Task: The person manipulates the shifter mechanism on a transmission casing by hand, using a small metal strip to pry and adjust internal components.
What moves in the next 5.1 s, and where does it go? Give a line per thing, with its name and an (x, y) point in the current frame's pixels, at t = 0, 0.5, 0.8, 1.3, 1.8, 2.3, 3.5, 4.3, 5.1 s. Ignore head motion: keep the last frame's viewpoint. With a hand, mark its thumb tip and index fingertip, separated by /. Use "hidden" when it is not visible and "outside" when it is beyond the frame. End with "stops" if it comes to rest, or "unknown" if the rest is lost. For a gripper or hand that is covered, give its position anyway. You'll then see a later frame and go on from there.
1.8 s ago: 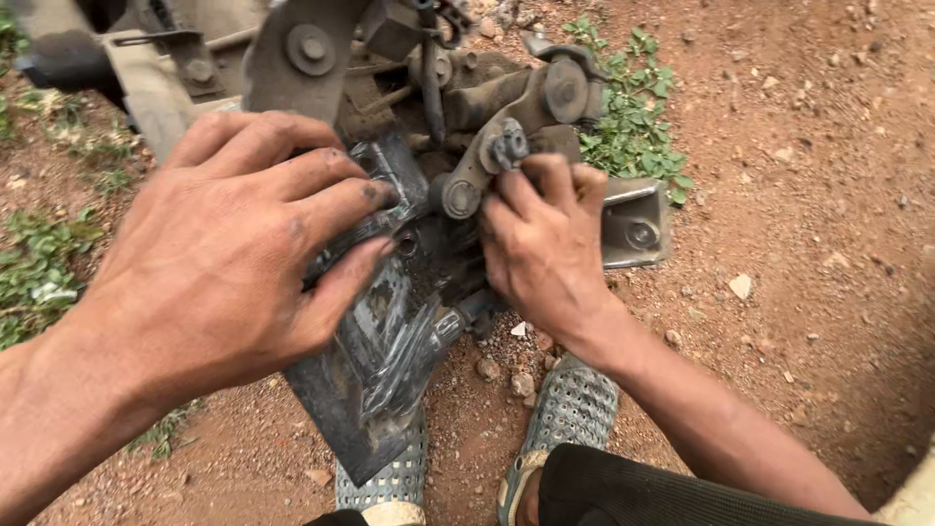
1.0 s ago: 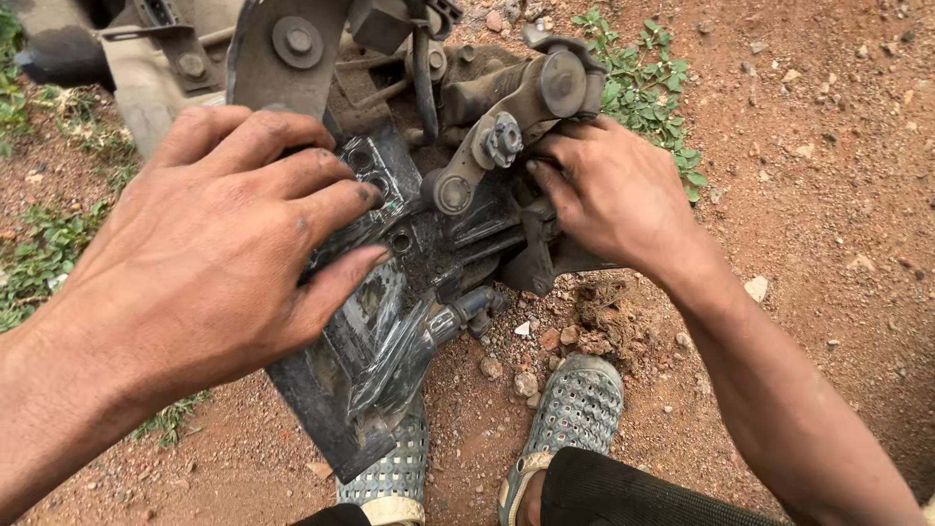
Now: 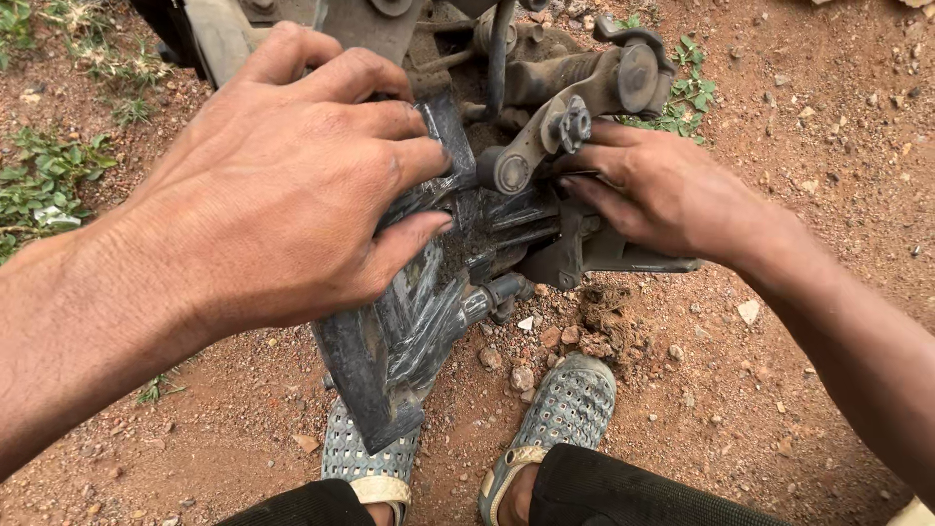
small flat metal strip: hidden hidden (609, 172) (597, 167) (585, 163) (572, 171) (557, 207) hidden (565, 187)
left hand: (433, 231)/(415, 163) (438, 224)/(417, 160) (436, 220)/(417, 159) (429, 221)/(412, 157) (431, 223)/(410, 169) (440, 227)/(418, 173) (436, 228)/(419, 175) (440, 231)/(425, 176) (443, 225)/(432, 176)
right hand: (580, 192)/(574, 168) (582, 203)/(577, 191) (590, 195)/(587, 166) (570, 189)/(583, 183) (577, 180)/(569, 179) (572, 186)/(570, 176) (547, 236)/(552, 223) (506, 246)/(527, 273) (558, 215)/(572, 262)

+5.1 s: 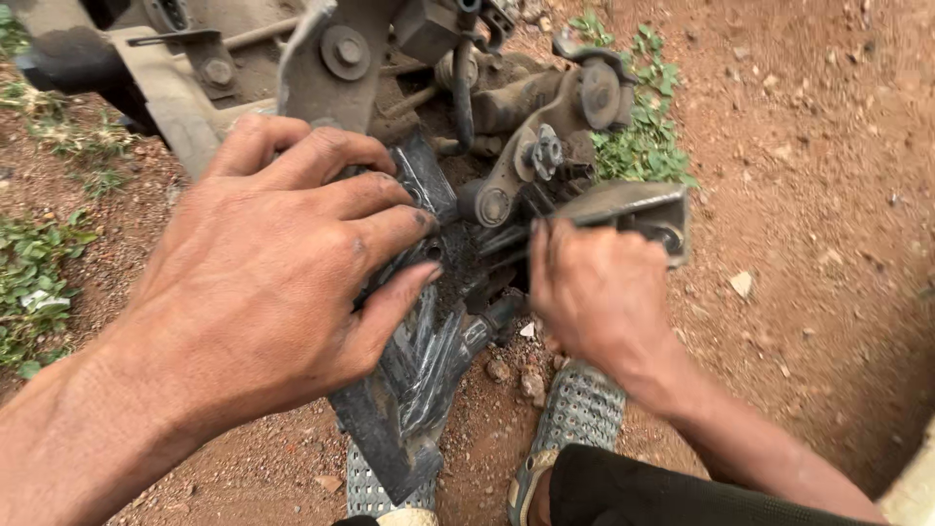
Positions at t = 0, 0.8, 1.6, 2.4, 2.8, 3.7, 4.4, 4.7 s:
small flat metal strip: (538, 205) hidden (563, 209) (586, 231) (576, 248) (587, 240) (593, 233) (580, 229)
metal shifter lever with round ends: (539, 153) (539, 153) (539, 153) (539, 153) (583, 189) (582, 183) (605, 196) (605, 196)
left hand: (420, 281)/(402, 232) (432, 276)/(415, 221) (494, 275)/(444, 217) (513, 357)/(491, 331) (562, 301)/(533, 300) (581, 230)/(573, 268) (599, 248)/(616, 278) (589, 251)/(605, 285)
right hand: (535, 234)/(557, 275) (533, 247)/(540, 247) (583, 271)/(578, 225) (612, 287)/(596, 244) (606, 288)/(581, 248) (596, 301)/(596, 247) (601, 294)/(607, 228) (598, 302)/(602, 229)

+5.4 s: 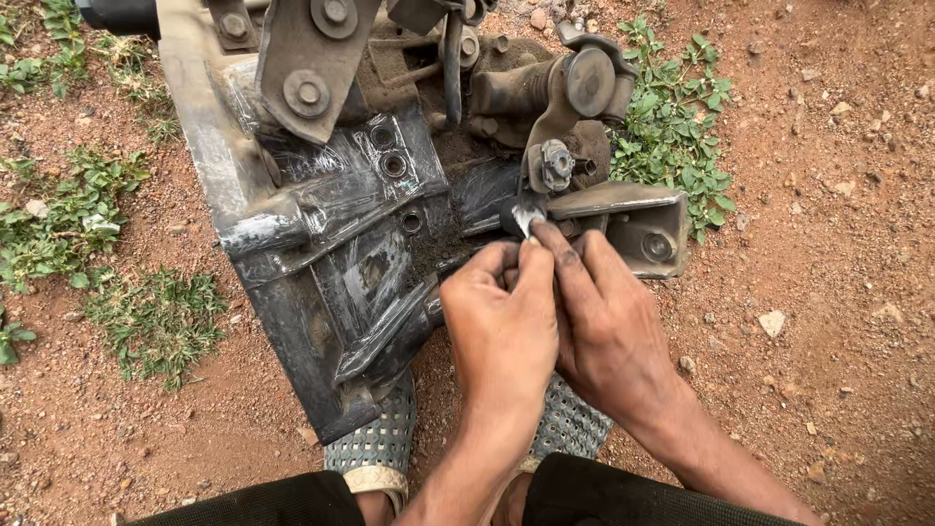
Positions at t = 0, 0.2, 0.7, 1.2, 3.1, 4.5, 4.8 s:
small flat metal strip: (529, 221) (526, 209) (517, 248) (523, 245) hidden hidden hidden
left hand: (539, 237)/(552, 271) (539, 237)/(553, 274) (531, 274)/(548, 292) (534, 258)/(544, 293) unknown
right hand: (546, 286)/(545, 209) (545, 287)/(547, 212) (538, 311)/(538, 249) (527, 301)/(537, 234) (627, 253)/(640, 233) unknown

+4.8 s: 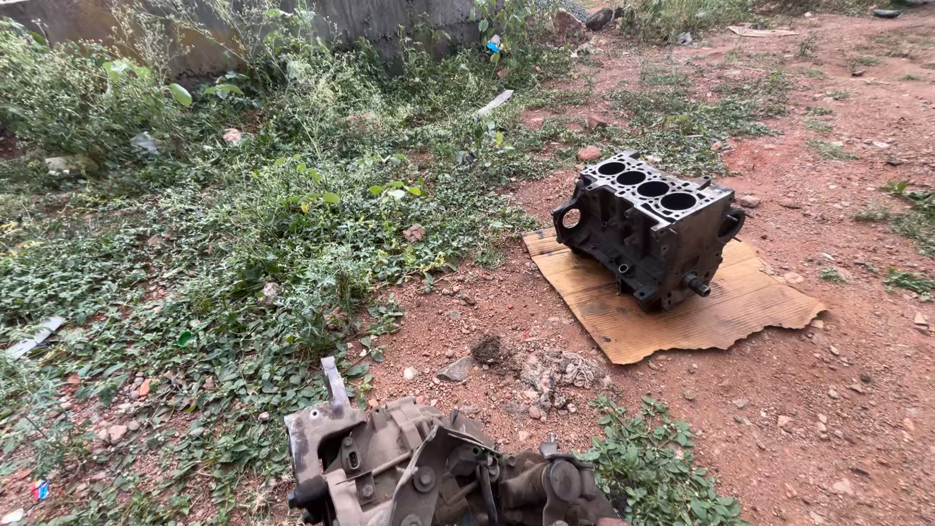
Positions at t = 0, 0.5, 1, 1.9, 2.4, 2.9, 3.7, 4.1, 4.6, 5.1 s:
small flat metal strip: hidden hidden hidden (591, 515) (596, 514) (611, 522) (609, 521) (609, 521) (598, 524) (622, 514)
left hand: (547, 498)/(524, 473) (546, 492)/(530, 472) (581, 499)/(570, 482) outside outside outside (542, 490)/(553, 479) outside outside outside
right hand: (550, 490)/(564, 466) (550, 495)/(565, 471) (600, 520)/(621, 493) outside/(594, 504) outside/(597, 507) outside/(613, 515) (577, 486)/(605, 473) outside/(609, 521) outside/(601, 504) (603, 525)/(630, 498)

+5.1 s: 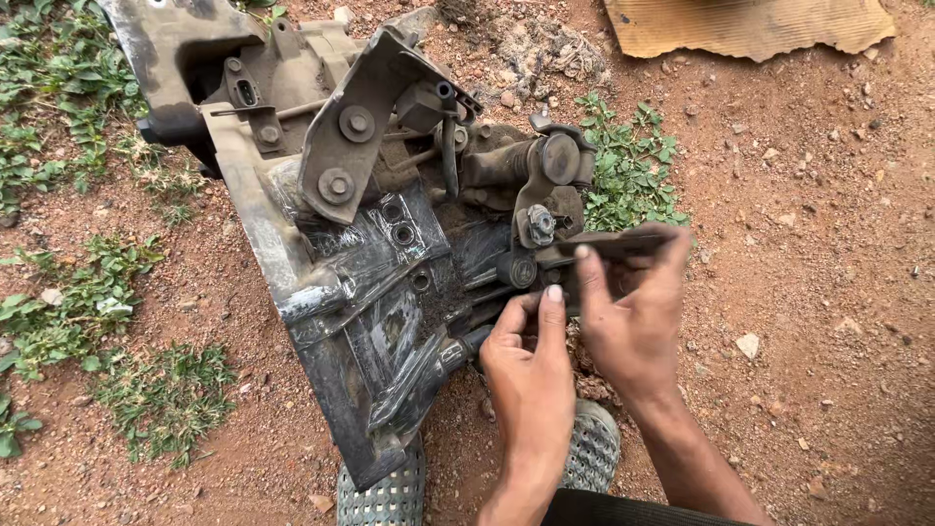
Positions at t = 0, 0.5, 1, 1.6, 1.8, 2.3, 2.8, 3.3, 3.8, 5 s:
small flat metal strip: (614, 244) (631, 203) (574, 171) (517, 160) (489, 132) (482, 150) (544, 178) (552, 173) (558, 172) (525, 160)
metal shifter lever with round ends: (538, 224) (535, 220) (527, 219) (508, 231) (502, 225) (484, 220) (503, 216) (510, 223) (523, 221) (524, 220)
left hand: (554, 295)/(569, 299) (550, 252)/(513, 198) (523, 258)/(473, 213) (473, 246)/(466, 200) (461, 242)/(459, 204) (448, 244)/(449, 204) (451, 229)/(455, 202) (467, 229)/(475, 196) (479, 223)/(483, 192) (503, 189)/(511, 187)
right hand: (585, 253)/(631, 230) (603, 216)/(647, 183) (567, 174)/(582, 165) (534, 174)/(541, 165) (505, 147)/(531, 140) (503, 169)/(524, 156) (552, 186)/(554, 178) (566, 192)/(571, 190) (573, 194)/(586, 184) (546, 182)/(565, 157)

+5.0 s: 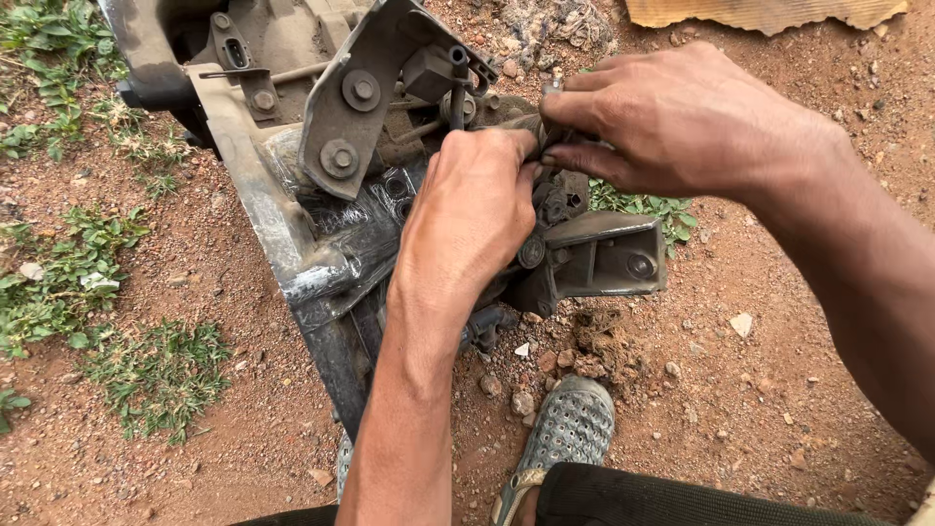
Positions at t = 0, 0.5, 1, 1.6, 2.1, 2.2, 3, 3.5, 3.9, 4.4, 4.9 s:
small flat metal strip: (549, 134) (627, 231) (614, 225) (570, 179) (562, 180) (569, 177) (571, 177) (577, 191) (583, 174) (579, 175) (579, 188)
metal shifter lever with round ends: (549, 202) (568, 203) (562, 215) (529, 182) stops
left hand: (529, 167)/(536, 164) (561, 241)/(524, 178) (569, 265)/(540, 215) (507, 249)/(480, 212) (564, 214)/(583, 188) (560, 213)/(587, 189) (551, 202)/(569, 193) (557, 203)/(576, 193) (560, 200)/(582, 194) (565, 196)/(596, 201) (559, 200)/(583, 191)
right hand: (572, 160)/(593, 133) (633, 267)/(634, 227) (608, 259)/(616, 208) (574, 212)/(584, 168) (569, 213)/(562, 158) (571, 217)/(569, 167) (582, 221)/(575, 168) (579, 229)/(577, 163) (574, 236)/(577, 170) (579, 226)/(576, 166) (582, 229)/(570, 168)

